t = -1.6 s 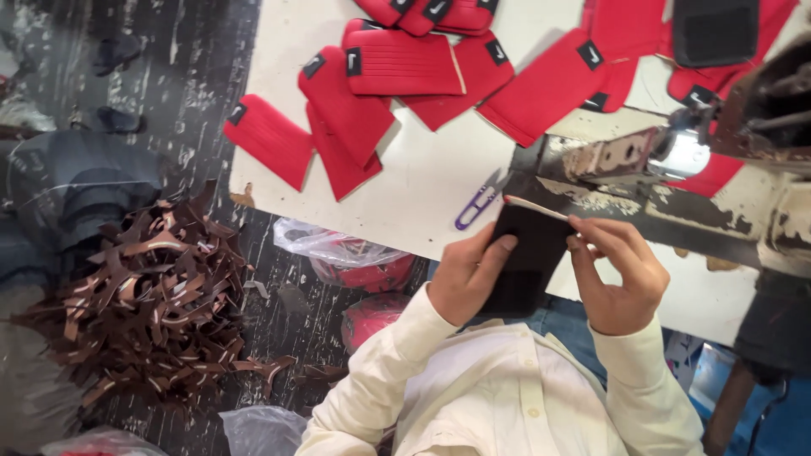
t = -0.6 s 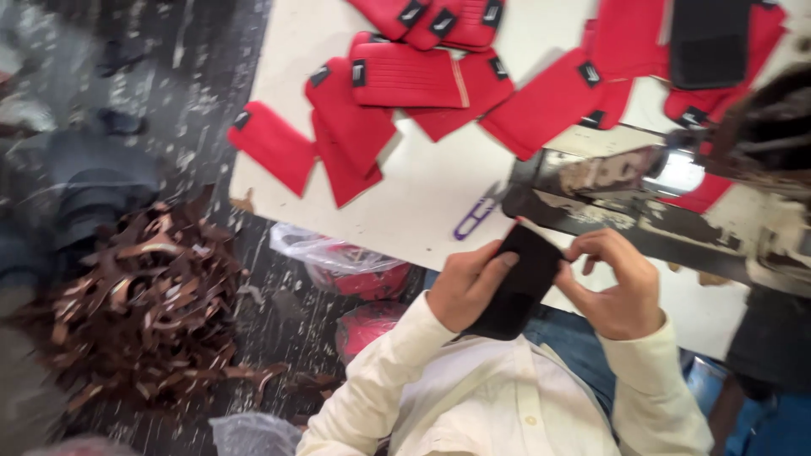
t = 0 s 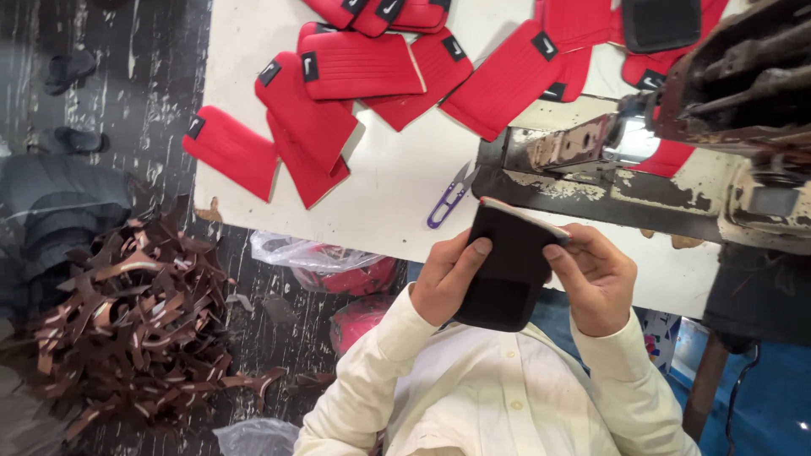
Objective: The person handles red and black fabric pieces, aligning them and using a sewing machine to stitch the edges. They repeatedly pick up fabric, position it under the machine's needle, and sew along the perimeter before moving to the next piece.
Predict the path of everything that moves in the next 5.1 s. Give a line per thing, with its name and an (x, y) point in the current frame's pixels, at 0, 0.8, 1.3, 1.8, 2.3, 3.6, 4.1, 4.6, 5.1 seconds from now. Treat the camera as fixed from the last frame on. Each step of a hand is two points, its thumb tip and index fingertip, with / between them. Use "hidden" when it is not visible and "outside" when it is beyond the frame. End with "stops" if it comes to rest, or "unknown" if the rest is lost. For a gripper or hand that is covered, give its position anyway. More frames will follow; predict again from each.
red and black fabric piece: (507, 266) (440, 177) (421, 149) stops
red and black fabric piece: (304, 111) (299, 107) (471, 214) (514, 240) (511, 244) (507, 264) (502, 275) (522, 252) (521, 265)
left hand: (484, 244)/(502, 235) (323, 167)/(309, 153) (407, 222)/(411, 221) (458, 220)/(463, 205) (447, 211)/(465, 207) (483, 231)/(485, 206) (497, 238)/(489, 204) (468, 227)/(495, 220) (479, 230)/(483, 232)
right hand: (550, 253)/(552, 235) (493, 166)/(487, 160) (482, 223)/(525, 159) (537, 225)/(550, 207) (537, 228)/(547, 209) (525, 229)/(516, 217) (508, 238)/(496, 231) (546, 233)/(553, 216) (546, 253)/(560, 240)

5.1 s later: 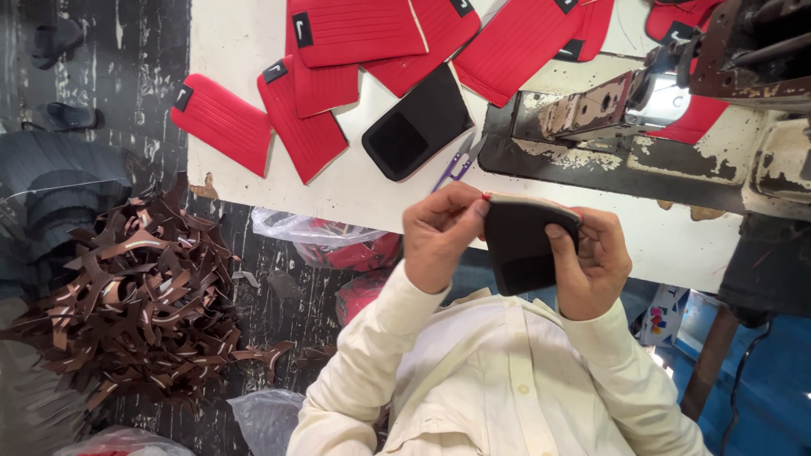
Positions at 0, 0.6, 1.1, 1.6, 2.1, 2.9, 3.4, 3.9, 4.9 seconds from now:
red and black fabric piece: (528, 243) (366, 103) stops
red and black fabric piece: (302, 125) (302, 125) (303, 126) (334, 169) (403, 105) (424, 87) stops
red and black fabric piece: (222, 123) (222, 123) (222, 123) (222, 123) (208, 126) (266, 136) stops
red and black fabric piece: (359, 28) (359, 28) (359, 28) (359, 28) (359, 28) (341, 15) (350, 123) (425, 144) (478, 197)
left hand: (483, 207)/(488, 209) (410, 145)/(405, 132) (318, 156)/(266, 129) (357, 215)/(337, 207) (285, 163)/(256, 144) (324, 35)/(263, 13) (300, 150)/(277, 133) (370, 163)/(353, 145) (489, 226)/(491, 207)
right hand: (556, 229)/(571, 215) (500, 245)/(500, 218) (522, 235)/(521, 220) (477, 234)/(465, 224) (455, 122)/(454, 128) (484, 196)/(479, 187) (488, 182)/(478, 159) (536, 182)/(506, 174) (566, 222)/(572, 196)

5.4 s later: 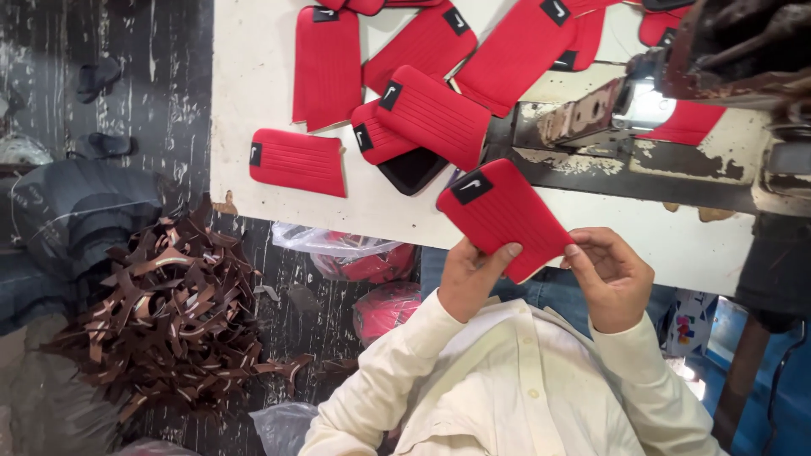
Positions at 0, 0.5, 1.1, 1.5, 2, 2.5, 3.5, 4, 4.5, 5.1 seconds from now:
red and black fabric piece: (506, 219) (536, 206) (475, 112) (447, 176) (532, 245) stops
red and black fabric piece: (329, 67) (329, 60) (446, 158) (512, 163) (561, 191) (538, 190) (606, 214) stops
red and black fabric piece: (421, 46) (421, 46) (421, 46) (421, 46) (436, 34) (374, 35) (514, 193) (541, 252) (598, 307) (578, 270)
left hand: (513, 249)/(513, 233) (338, 102)/(288, 83) (466, 213)/(467, 205) (509, 210)/(500, 219) (402, 60)/(371, 16) (369, 77)/(355, 68) (508, 234)/(473, 203) (547, 260)/(546, 242) (561, 261)/(567, 264) (593, 254)/(590, 250)
right hand: (567, 251)/(570, 238) (583, 236)/(585, 225) (520, 190)/(515, 176) (546, 203)/(548, 178) (602, 214)/(625, 189) (570, 210)/(585, 192) (565, 239)/(561, 238) (581, 265)/(575, 251) (591, 274)/(588, 265) (612, 256)/(606, 247)

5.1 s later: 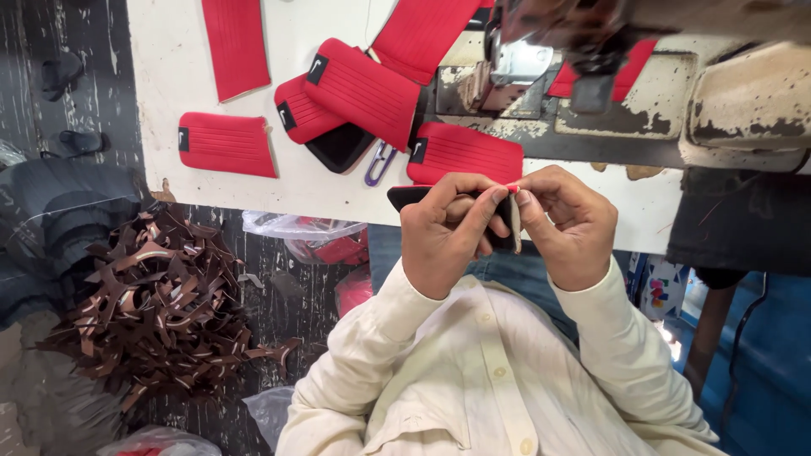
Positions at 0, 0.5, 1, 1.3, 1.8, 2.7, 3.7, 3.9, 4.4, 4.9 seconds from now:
red and black fabric piece: (456, 208) (478, 176) (443, 160) (440, 151) (400, 122) (439, 100) outside outside outside (459, 1)
left hand: (495, 195)/(496, 192) (519, 183)/(523, 175) (507, 186)/(502, 170) (484, 185)/(474, 151) (441, 177)/(455, 193) (455, 159)/(449, 144) (492, 59)/(492, 41) (491, 51)/(494, 33) (498, 58)/(501, 32) (496, 60)/(497, 33)
right hand: (522, 197)/(516, 188) (539, 187)/(538, 180) (527, 187)/(523, 173) (509, 184)/(514, 167) (475, 216)/(469, 199) (483, 171)/(486, 165) (527, 70)/(542, 64) (561, 75)/(578, 66) (583, 118)/(589, 118) (614, 88)/(594, 100)

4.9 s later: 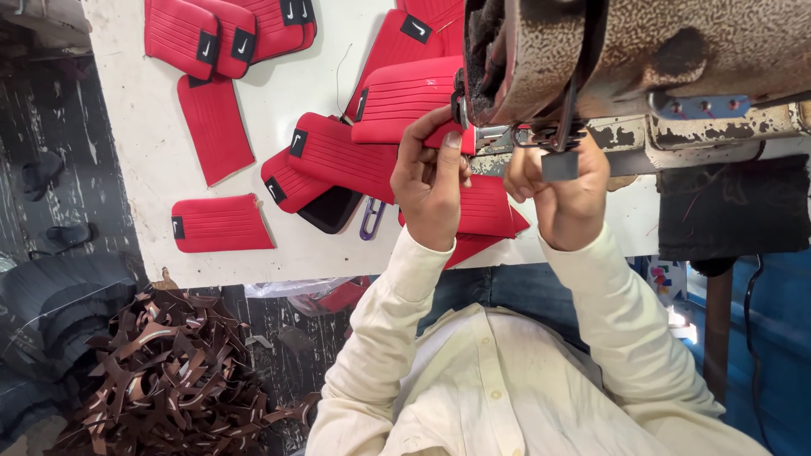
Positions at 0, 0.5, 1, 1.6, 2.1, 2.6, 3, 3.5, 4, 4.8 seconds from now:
red and black fabric piece: (411, 99) (406, 103) (406, 104) (407, 99) (411, 94) (405, 96) (406, 95) (431, 92) (439, 189) (439, 182)
left hand: (454, 137)/(450, 113) (452, 136)/(446, 113) (446, 133)/(441, 111) (451, 137)/(449, 109) (452, 126)/(453, 100) (445, 110)/(448, 84) (446, 107)/(450, 87) (419, 54)/(405, 25) (442, 148)/(415, 116) (439, 136)/(425, 116)
right hand: (559, 155)/(545, 162) (496, 141)/(486, 133) (483, 135)/(494, 120) (548, 155)/(556, 144) (539, 134)/(547, 115) (562, 144)/(567, 135) (545, 155)/(539, 145) (512, 166)/(508, 159) (476, 149)/(470, 144) (471, 138)/(481, 155)

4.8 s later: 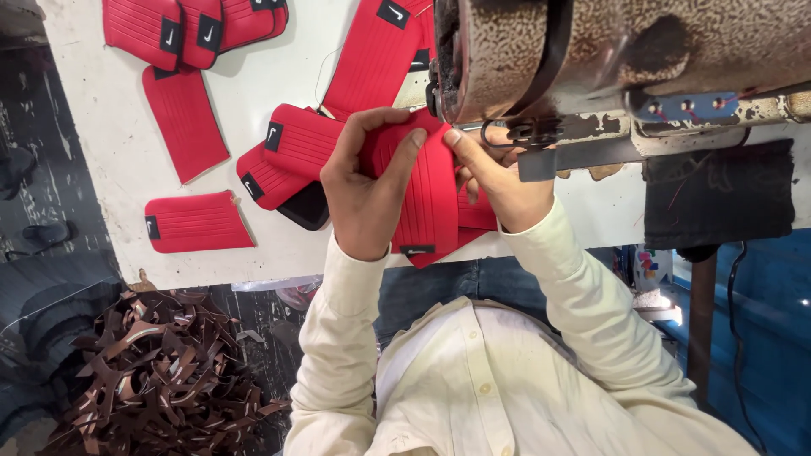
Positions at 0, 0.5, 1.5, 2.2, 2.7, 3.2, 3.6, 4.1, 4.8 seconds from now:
red and black fabric piece: (421, 184) (423, 178) (518, 167) (522, 165) (520, 146) (438, 49) (435, 41) (437, 39) (398, 68)
left hand: (418, 138)/(403, 116) (418, 127)/(405, 107) (446, 199)/(434, 146) (448, 190)/(436, 141) (443, 154)/(433, 105) (432, 119)/(433, 65) (428, 115)/(426, 62) (430, 109)/(425, 59) (432, 130)/(419, 124)
right hand: (453, 137)/(465, 154) (458, 183)/(454, 185) (555, 184)/(583, 137) (566, 176)/(589, 136) (563, 147)/(586, 109) (565, 118)/(581, 84) (567, 123)/(567, 94) (573, 91)/(588, 78) (484, 163)/(468, 121)

